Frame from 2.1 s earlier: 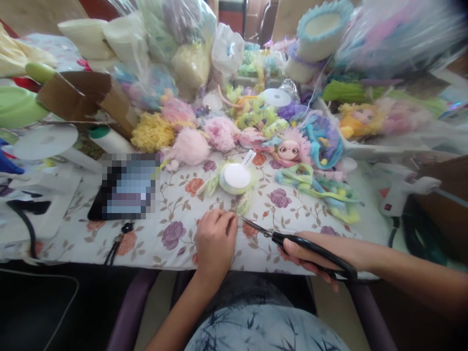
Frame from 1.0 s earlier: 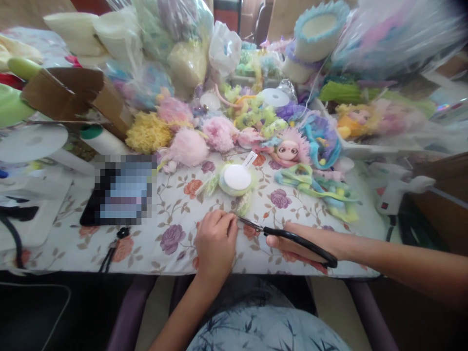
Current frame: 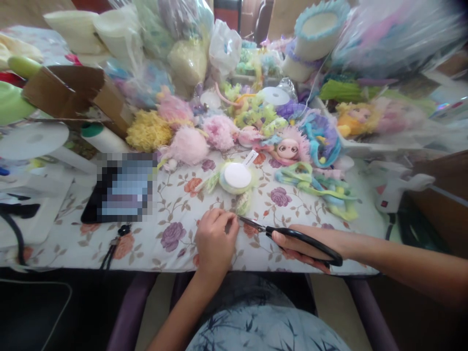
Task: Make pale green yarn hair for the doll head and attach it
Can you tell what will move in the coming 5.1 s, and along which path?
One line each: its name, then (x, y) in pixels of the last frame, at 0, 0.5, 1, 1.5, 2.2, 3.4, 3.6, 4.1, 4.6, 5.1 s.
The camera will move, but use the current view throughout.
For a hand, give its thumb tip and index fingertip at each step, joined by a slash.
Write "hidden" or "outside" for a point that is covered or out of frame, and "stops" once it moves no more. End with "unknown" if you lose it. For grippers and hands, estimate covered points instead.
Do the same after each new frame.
black-handled scissors: (289, 237) (291, 238) (286, 239) (287, 238) (290, 245) (277, 245) (273, 244) (300, 230) (305, 234) (297, 209)
left hand: (233, 216)/(236, 220) (233, 218)/(235, 220) (232, 219)/(236, 221) (230, 220)/(234, 222) (230, 218)/(231, 219) (224, 220)/(228, 223) (224, 223)/(227, 225) (142, 202)/(143, 201) (33, 40)/(42, 75) (184, 139)/(185, 128)
right hand: (270, 233)/(295, 256) (272, 234)/(296, 258) (263, 236)/(296, 259) (265, 236)/(297, 259) (270, 239)/(298, 265) (254, 239)/(286, 265) (250, 239)/(284, 264) (282, 236)/(299, 254) (309, 238)/(308, 239) (302, 216)/(306, 212)

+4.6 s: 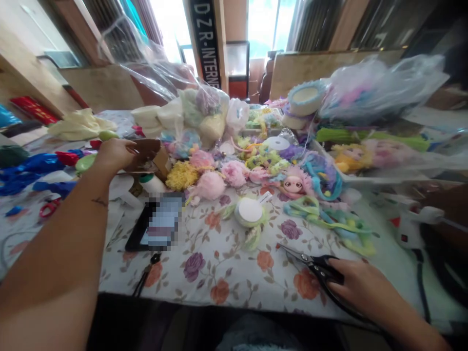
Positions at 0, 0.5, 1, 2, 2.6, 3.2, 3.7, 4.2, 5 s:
black-handled scissors: (322, 270) (310, 243) (306, 228) (318, 235) (318, 235) (318, 235) (318, 235) (318, 235) (306, 233)
doll head with pale green yarn hair: (249, 213) (249, 213) (255, 212) (264, 205) (264, 211) (252, 213) (254, 213) (254, 213) (248, 213)
left hand: (132, 132)/(130, 148) (212, 185)/(212, 177) (256, 218)/(254, 202) (250, 205)/(256, 200) (246, 248)/(244, 248) (232, 230)/(238, 225) (231, 264)/(232, 264) (238, 228)/(244, 212) (249, 257)/(241, 251)
right hand: (326, 275)/(327, 277) (315, 250)/(319, 246) (308, 238)/(306, 235) (273, 209)/(265, 202) (269, 209)/(263, 206) (259, 217)/(261, 210) (288, 262)/(283, 271) (273, 231)/(268, 212) (310, 242)/(311, 234)

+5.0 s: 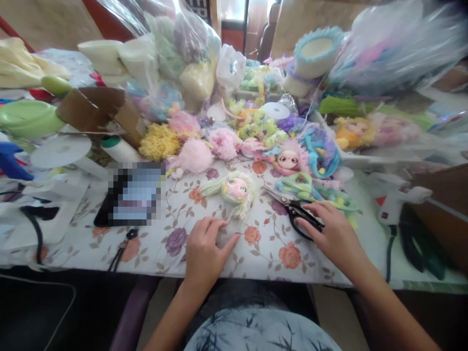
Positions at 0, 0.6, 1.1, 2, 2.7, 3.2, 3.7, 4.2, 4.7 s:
black-handled scissors: (296, 211) (322, 229) (294, 257) (283, 255) (280, 252) (281, 250) (284, 255) (319, 236) (290, 199)
left hand: (235, 233)/(227, 227) (230, 229)/(231, 227) (233, 225)/(233, 228) (231, 226)/(233, 229) (231, 226)/(234, 231) (231, 227)/(234, 232) (225, 236)/(227, 242) (164, 235)/(163, 240) (88, 106)/(84, 106)
right hand: (299, 219)/(300, 211) (309, 231)/(316, 233) (279, 255)/(300, 274) (267, 255)/(292, 272) (261, 257)/(296, 273) (262, 253)/(299, 274) (266, 258)/(302, 275) (296, 230)/(307, 237) (287, 204)/(294, 200)

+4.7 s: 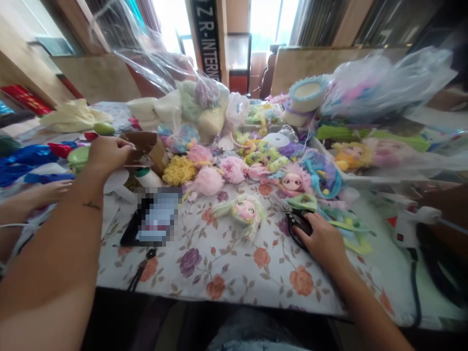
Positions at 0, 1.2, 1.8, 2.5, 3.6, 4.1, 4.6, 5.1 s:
black-handled scissors: (296, 220) (300, 221) (307, 219) stops
doll head with pale green yarn hair: (246, 211) (246, 211) (254, 205) (250, 207) (263, 209) (263, 210) (264, 211) (262, 219)
left hand: (132, 148)/(128, 147) (186, 158)/(185, 150) (248, 220)/(255, 205) (249, 208)/(244, 193) (260, 199)/(256, 195) (257, 197)/(252, 191) (260, 202)/(253, 195) (265, 214)/(262, 210)
right hand: (295, 225)/(302, 221) (300, 225)/(296, 220) (250, 233)/(253, 206) (250, 214)/(260, 193) (260, 224)/(263, 205) (259, 218)/(262, 208) (258, 222)/(260, 208) (254, 230)/(256, 215)

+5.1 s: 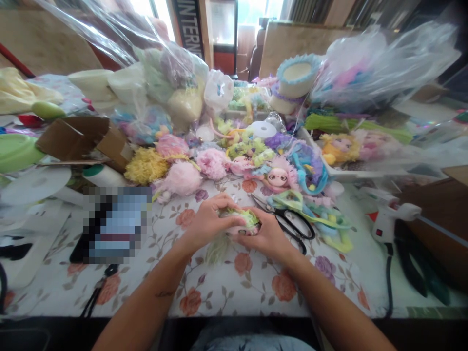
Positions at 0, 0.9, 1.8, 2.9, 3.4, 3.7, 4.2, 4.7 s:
doll head with pale green yarn hair: (244, 222) (244, 223) (252, 205) (226, 202) (228, 201) (226, 200) (234, 210) (234, 210)
left hand: (246, 220)/(243, 214) (247, 217)/(244, 212) (239, 202)/(232, 186) (220, 197)/(204, 184) (219, 195)/(206, 184) (215, 192)/(206, 186) (217, 192)/(213, 187) (215, 189)/(211, 184)
right hand: (234, 237)/(236, 218) (232, 240)/(239, 227) (248, 214)/(248, 199) unknown

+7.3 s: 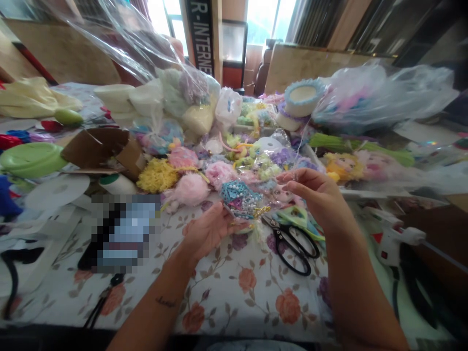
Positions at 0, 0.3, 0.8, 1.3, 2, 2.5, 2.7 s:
clear bag of shiny blue and silver decorations: (247, 198) (245, 201) (248, 202) (247, 202) (234, 189) (233, 189) (237, 192)
left hand: (224, 202)/(237, 200) (235, 215)/(234, 201) (240, 215)/(238, 205) (242, 216)/(238, 202) (226, 204)/(219, 189) (225, 206)/(219, 187) (233, 209)/(229, 192)
right hand: (285, 183)/(285, 181) (300, 191)/(281, 211) (257, 207)/(256, 205) (255, 208)/(259, 209) (304, 172)/(314, 164) (277, 193)/(281, 193) (260, 199)/(263, 199)

